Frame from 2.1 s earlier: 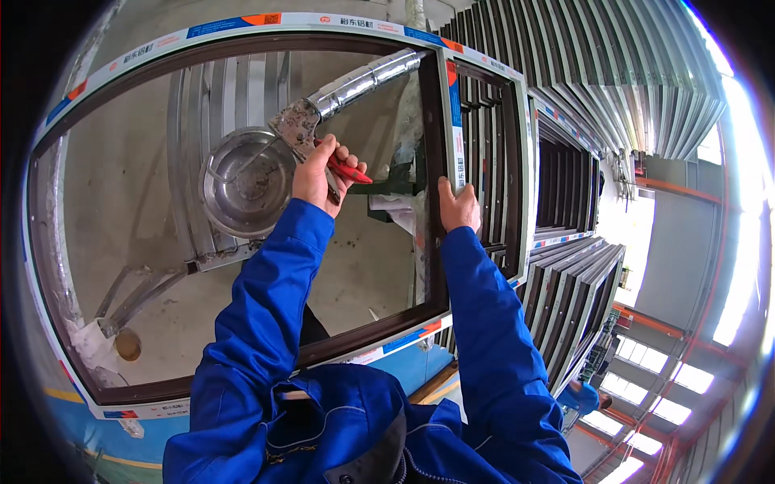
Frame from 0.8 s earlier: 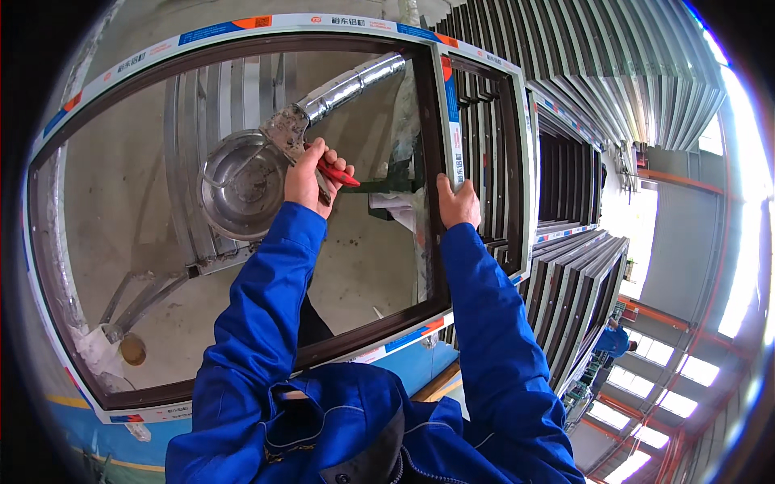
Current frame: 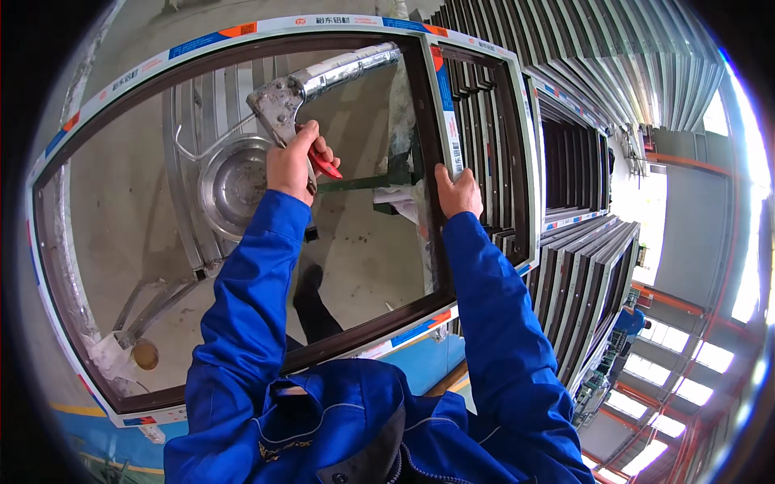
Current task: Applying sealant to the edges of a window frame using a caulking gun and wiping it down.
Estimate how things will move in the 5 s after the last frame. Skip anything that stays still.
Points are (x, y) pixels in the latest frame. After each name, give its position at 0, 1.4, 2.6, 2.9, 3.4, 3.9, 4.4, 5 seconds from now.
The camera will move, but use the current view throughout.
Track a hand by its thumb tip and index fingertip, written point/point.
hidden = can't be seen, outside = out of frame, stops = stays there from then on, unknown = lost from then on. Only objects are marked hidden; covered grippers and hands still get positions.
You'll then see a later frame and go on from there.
metal caulking gun with red trigger: (315, 80) (470, 51) (490, 332) (519, 323) (559, 264) (582, 239) (555, 228) (536, 223)
left hand: (312, 124)/(316, 134) (469, 19)/(449, 8) (489, 344)/(497, 322) (526, 338)/(526, 310) (576, 284)/(566, 262) (411, 289)/(415, 285) (426, 188)/(395, 191) (432, 164)/(404, 169)
right hand: (441, 167)/(459, 180) (437, 166)/(450, 173) (539, 352)/(505, 337) (551, 342)/(529, 326) (574, 286)/(554, 265) (613, 286)/(597, 263) (593, 251)/(573, 239) (582, 230)/(559, 226)

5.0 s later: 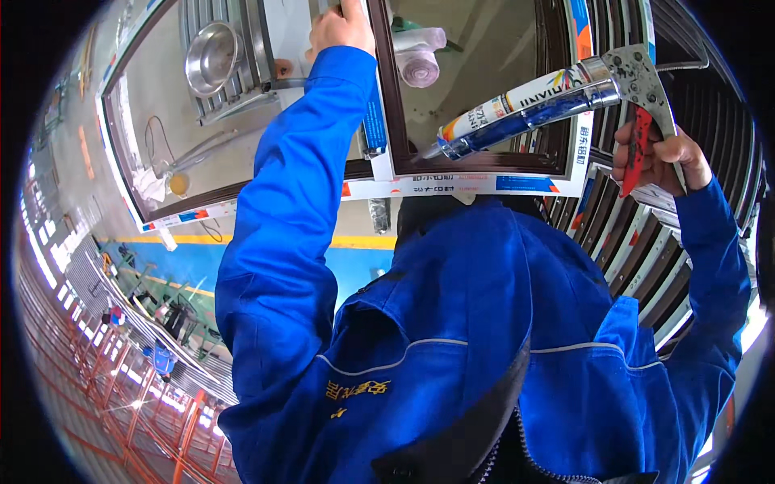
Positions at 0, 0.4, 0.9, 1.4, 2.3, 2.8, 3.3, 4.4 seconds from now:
metal caulking gun with red trigger: (557, 94) (539, 90) (531, 93) (529, 90) (529, 86) (532, 83) (532, 81) (530, 75)
right hand: (661, 151)/(621, 129) (643, 128)/(605, 117) (628, 116)/(599, 121) (624, 111)/(601, 120) (621, 107)/(601, 118) (622, 106)/(605, 119) (622, 104)/(606, 119) (621, 97)/(606, 117)

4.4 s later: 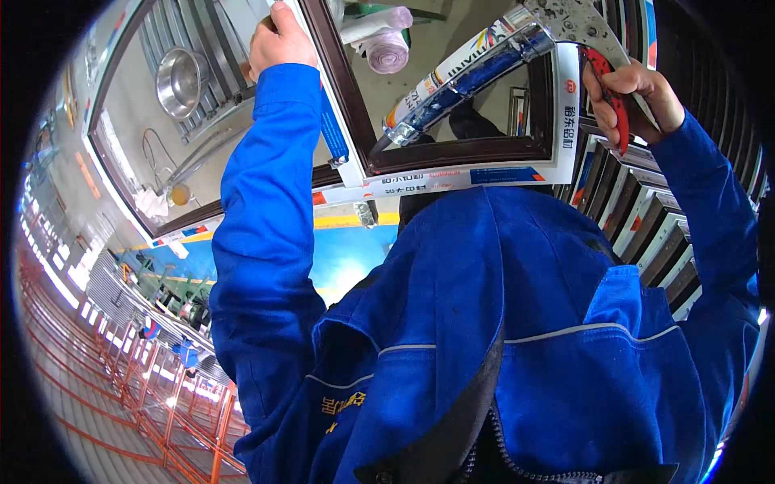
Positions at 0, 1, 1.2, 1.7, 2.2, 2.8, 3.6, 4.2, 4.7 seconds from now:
metal caulking gun with red trigger: (494, 53) (475, 59) (507, 56) (529, 49) (521, 50) hidden hidden hidden hidden
left hand: (278, 4)/(281, 20) (280, 4)/(279, 19) (282, 4)/(279, 20) (274, 8)/(278, 23) (276, 16)/(274, 28) stops
right hand: (610, 72)/(594, 95) (635, 144)/(590, 71) (657, 141)/(598, 75) (647, 97)/(600, 85) (655, 105)/(605, 92) unknown

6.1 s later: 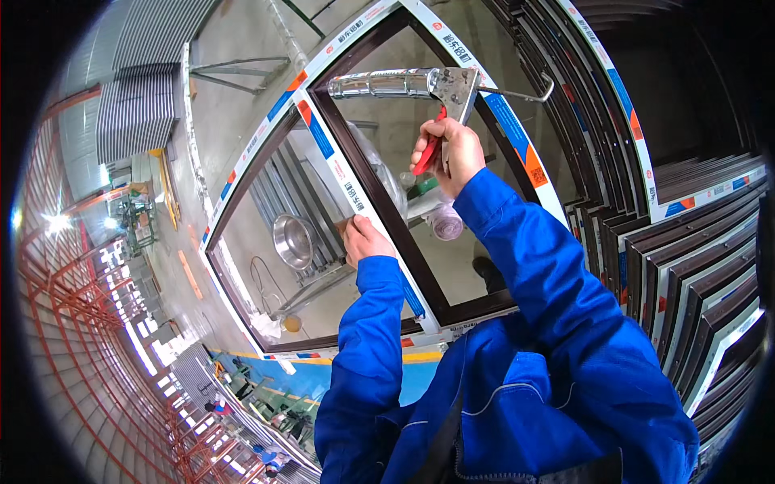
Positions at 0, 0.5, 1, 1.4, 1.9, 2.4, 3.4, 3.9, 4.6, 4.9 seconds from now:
metal caulking gun with red trigger: (406, 82) (406, 80) (401, 82) (357, 70) (347, 74) (461, 185) (332, 332) (386, 314) (414, 298) (418, 293)
left hand: (357, 217)/(362, 218) (357, 217)/(362, 218) (358, 217)/(364, 219) (363, 214)/(361, 216) (367, 211)/(360, 214) (357, 222)/(358, 223) (307, 378)/(325, 353) (361, 360)/(376, 341) (386, 330)/(404, 319) (391, 323)/(405, 321)
right hand: (434, 125)/(424, 131) (435, 122)/(427, 133) (435, 129)/(429, 138) (406, 113)/(410, 122) (393, 136)/(396, 136) (511, 278)/(500, 231) (336, 331)/(341, 317) (439, 344)/(444, 329) (511, 375)/(512, 368) (513, 372)/(513, 365)

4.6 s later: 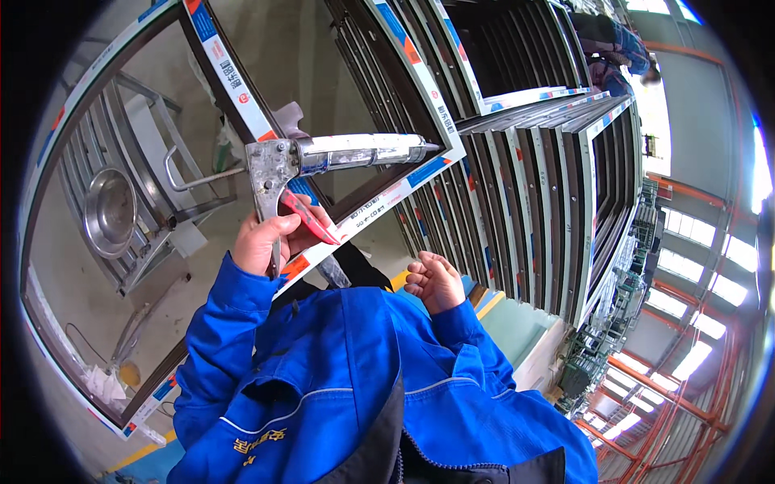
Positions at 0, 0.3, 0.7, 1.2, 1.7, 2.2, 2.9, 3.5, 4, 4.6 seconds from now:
metal caulking gun with red trigger: (327, 154) (329, 150) (322, 151) (321, 151) (328, 150) (327, 150) (328, 147) (339, 144) (378, 160) (225, 11)
left hand: (291, 219)/(308, 200) (295, 207)/(308, 205) (279, 202)/(291, 205) (277, 201)/(289, 200) (286, 201)/(297, 204) (286, 200)/(296, 208) (287, 195)/(296, 207) (298, 198)/(304, 210) (346, 234)/(335, 227) (224, 58)/(231, 49)
right hand: (428, 257)/(422, 254) (428, 254)/(420, 253) (418, 256)/(411, 255) (414, 258)/(408, 256) (411, 258)/(405, 258) (412, 257)/(406, 258) (410, 256)/(405, 257) (409, 258)/(403, 258) (418, 254)/(406, 256) (426, 251)/(414, 255)

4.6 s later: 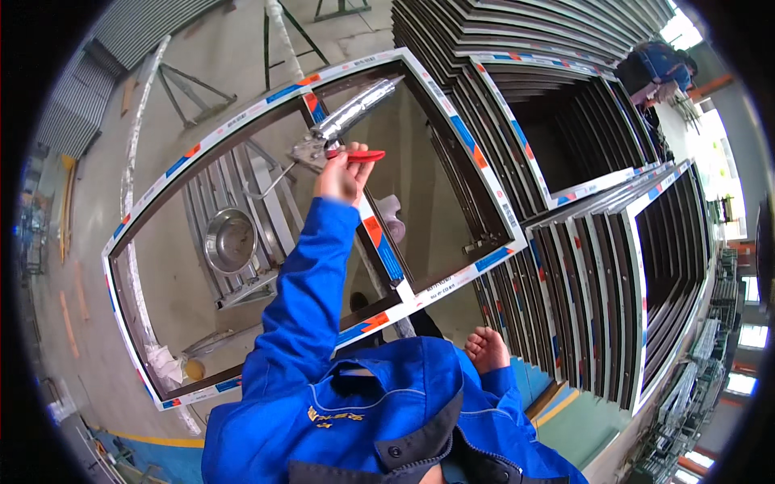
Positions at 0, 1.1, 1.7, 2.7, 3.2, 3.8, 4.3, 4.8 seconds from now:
metal caulking gun with red trigger: (339, 120) (354, 107) (354, 107) (353, 105) (351, 108) (352, 106) (350, 102) (361, 64)
left hand: (341, 156)/(345, 149) (358, 125)/(368, 124) (359, 124)/(367, 125) (357, 123)/(365, 123) (356, 126)/(364, 128) (356, 121)/(363, 123) (354, 120)/(359, 122) (364, 80)/(365, 91)

